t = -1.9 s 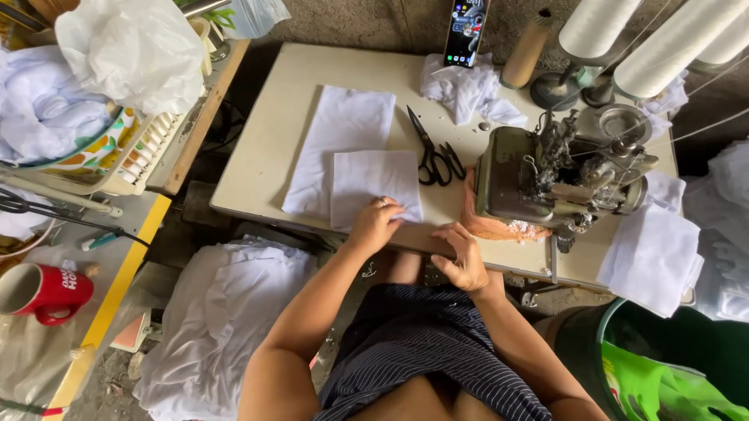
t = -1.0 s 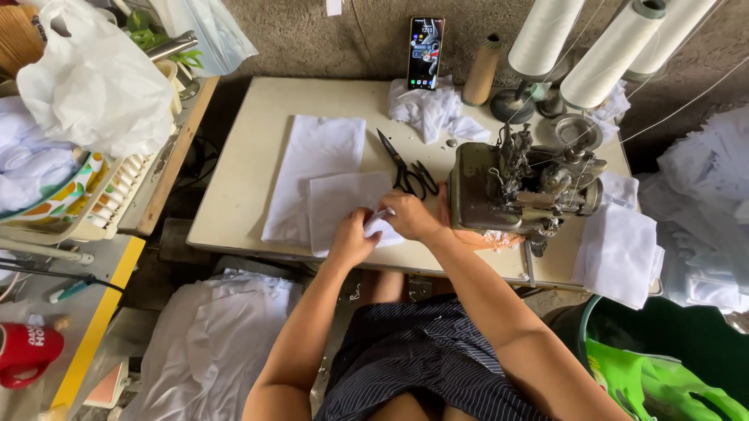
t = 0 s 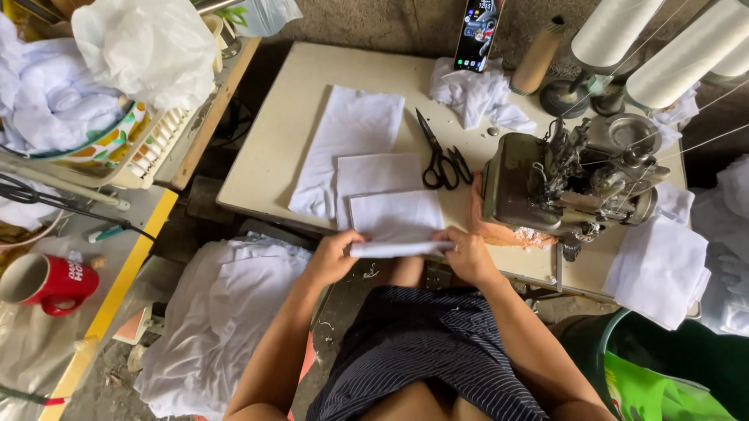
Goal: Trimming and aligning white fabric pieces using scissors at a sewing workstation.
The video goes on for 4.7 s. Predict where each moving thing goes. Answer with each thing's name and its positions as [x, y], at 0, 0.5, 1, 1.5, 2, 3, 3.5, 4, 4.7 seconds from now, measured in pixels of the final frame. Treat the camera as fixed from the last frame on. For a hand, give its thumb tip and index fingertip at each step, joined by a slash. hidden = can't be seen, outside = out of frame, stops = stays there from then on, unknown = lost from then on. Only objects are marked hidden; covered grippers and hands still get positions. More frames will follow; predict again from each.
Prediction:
large black scissors: [435, 156] [435, 156] [435, 156] [435, 156] [451, 161] [453, 335] [455, 301] [493, 323] [515, 336]
small folded white fabric: [397, 225] [392, 216] [399, 213] [408, 215] [384, 208] [356, 154] [367, 166] [399, 164] [429, 180]
left hand: [361, 253]/[364, 246] [357, 209]/[351, 216] [375, 205]/[375, 191] [398, 212]/[397, 193] [379, 209]/[384, 186] [345, 180]/[317, 120] [375, 206]/[340, 131] [408, 219]/[374, 136] [436, 235]/[405, 151]
right hand: [448, 255]/[429, 244] [426, 199]/[437, 206] [427, 199]/[438, 204] [439, 180]/[446, 179] [434, 186]/[445, 185] [498, 293]/[451, 313] [498, 282]/[448, 300] [527, 319]/[451, 317] [506, 315]/[476, 316]

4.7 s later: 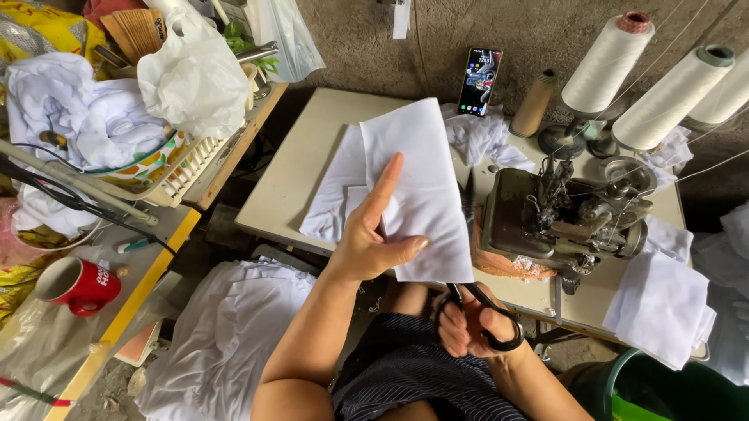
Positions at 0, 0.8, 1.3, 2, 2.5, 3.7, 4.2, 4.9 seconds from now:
large black scissors: [463, 292] [491, 257] [499, 241] [478, 236] hidden [435, 208] stops
small folded white fabric: [419, 193] [443, 228] [448, 236] [438, 243] [433, 248] [576, 315] [645, 359] [664, 304]
left hand: [423, 239]/[396, 164] [436, 251]/[423, 188] [443, 261]/[432, 200] [427, 266]/[428, 215] [420, 272]/[420, 226] [567, 335]/[583, 278] [521, 350]/[524, 286] [461, 321]/[454, 268]
right hand: [487, 317]/[461, 321] [547, 309]/[439, 267] [522, 291]/[457, 263] [515, 257]/[466, 282] [453, 271]/[465, 269] [602, 359]/[552, 305] [649, 368]/[649, 336] [679, 305]/[689, 285]

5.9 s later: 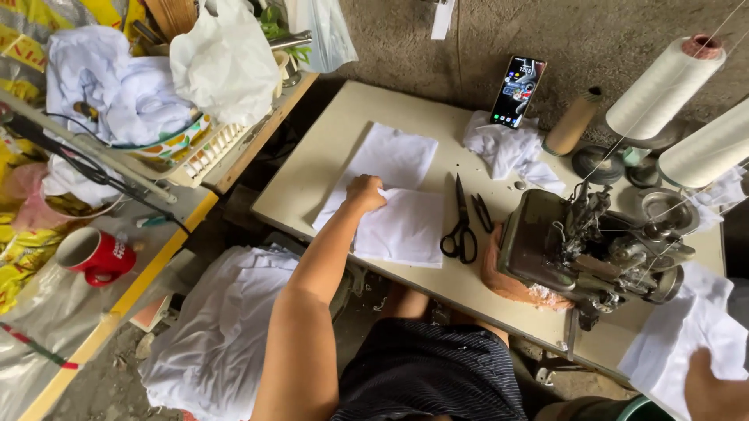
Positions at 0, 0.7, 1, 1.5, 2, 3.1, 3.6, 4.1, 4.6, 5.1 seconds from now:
large black scissors: [461, 222] [461, 222] [461, 222] [461, 222] [461, 222] [461, 222] [451, 241] [441, 299] [417, 316] [427, 306]
small folded white fabric: [400, 226] [408, 245] [404, 216] [394, 249] [397, 245] [411, 249] [388, 242] [359, 198] [353, 198] [363, 207]
left hand: [385, 201]/[382, 190] [379, 234]/[372, 215] [364, 222]/[359, 214] [366, 272]/[360, 260] [371, 232]/[358, 231] [399, 243]/[400, 228] [389, 238]/[394, 211] [344, 197]/[340, 163] [338, 201]/[326, 164] [370, 238]/[339, 173]
right hand: [688, 336]/outside [456, 232]/[447, 227] [457, 211]/[434, 207] [436, 271]/[430, 260] [426, 235]/[437, 240] [435, 248]/[443, 234] [441, 266]/[459, 257] [483, 337]/[438, 338] [471, 358]/[430, 367] [498, 341]/[425, 355]

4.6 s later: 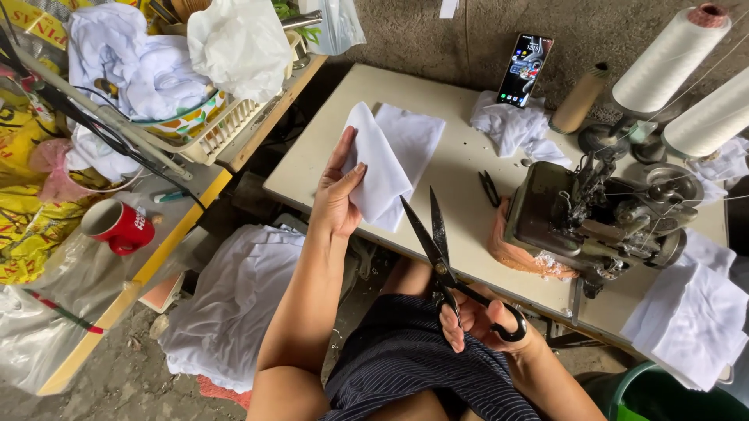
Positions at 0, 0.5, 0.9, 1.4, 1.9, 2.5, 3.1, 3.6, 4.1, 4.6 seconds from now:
large black scissors: [444, 269] [453, 267] [472, 272] [508, 292] [546, 296] [599, 337] [636, 349] [579, 331] [591, 322] [595, 315]
small folded white fabric: [377, 166] [390, 170] [394, 165] [402, 171] [422, 192] [527, 174] [496, 173] [512, 192] [495, 196] [489, 209]
left hand: [364, 167]/[352, 132] [398, 198]/[368, 136] [403, 200]/[373, 135] [355, 164]/[342, 137] [369, 184]/[360, 171] [485, 253]/[484, 160] [455, 198]/[458, 121] [471, 230]/[477, 150] [437, 185]/[437, 161] [448, 194]/[450, 182]
right hand: [496, 306]/[454, 321] [522, 292]/[449, 311] [499, 307]/[478, 324] [506, 330]/[483, 337] [539, 353]/[505, 348] [563, 378]/[506, 358] [551, 372]/[486, 335] [514, 326]/[491, 349] [533, 353]/[483, 308] [543, 366]/[478, 321]

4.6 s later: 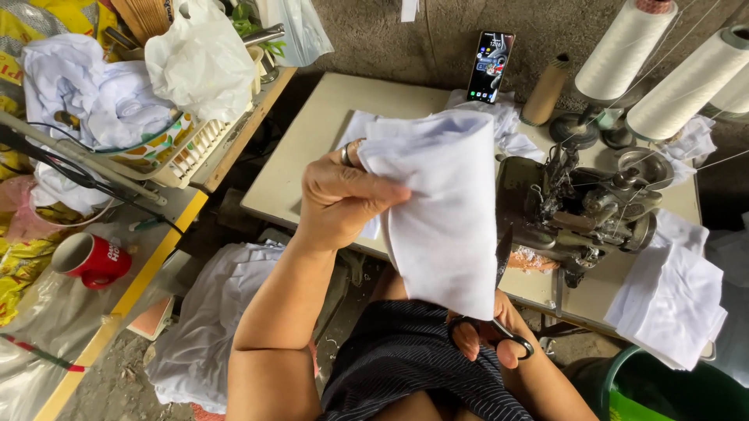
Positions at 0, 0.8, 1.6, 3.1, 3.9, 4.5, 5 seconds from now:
large black scissors: [494, 318] [483, 313] [505, 309] [520, 276] [526, 261] [468, 213] [432, 183]
small folded white fabric: [438, 210] [444, 198] [466, 212] [486, 227] [481, 234] [423, 219] [426, 283]
left hand: [397, 199]/[397, 187] [423, 218]/[406, 139] [449, 234]/[462, 187] [454, 249]/[459, 223] [457, 256]/[464, 213] [408, 242]/[416, 214] [409, 300]/[423, 276]
right hand: [513, 359]/[451, 320] [499, 347]/[443, 301] [522, 351]/[459, 329] [537, 325]/[486, 291] [570, 330]/[476, 320] [451, 246]/[457, 255] [428, 203]/[445, 207]

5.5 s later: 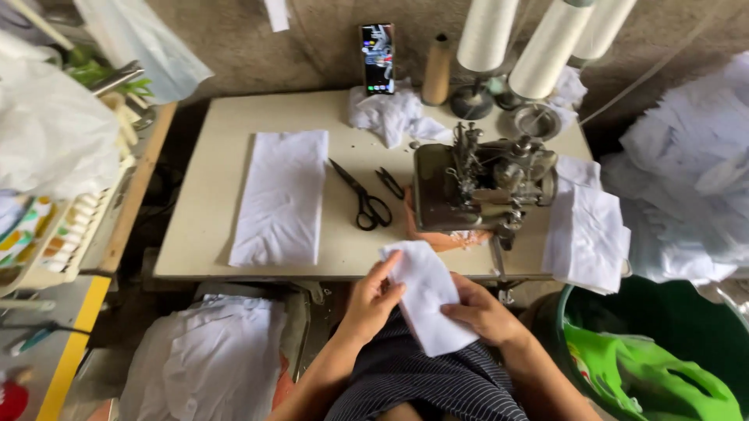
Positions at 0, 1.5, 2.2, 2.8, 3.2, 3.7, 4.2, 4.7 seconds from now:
large black scissors: [363, 196] [363, 196] [356, 186] [392, 269] [394, 293] [376, 298] [366, 285] [356, 273]
small folded white fabric: [428, 297] [592, 227] stops
long folded white fabric: [281, 198] [274, 201] [222, 186] [268, 211] [271, 218] stops
left hand: [405, 289]/[400, 253] [318, 239]/[308, 208] [294, 180]/[279, 178] [310, 268]/[304, 258] [331, 245]/[330, 246] [330, 239]/[327, 237] [331, 242]/[328, 240] [332, 253]/[318, 222]
right hand: [443, 312]/[428, 284] [509, 232]/[514, 223] [362, 212]/[369, 205] [392, 277]/[396, 282] [421, 297]/[406, 323] [387, 291]/[382, 326] [373, 280]/[371, 314] [366, 267]/[360, 303]

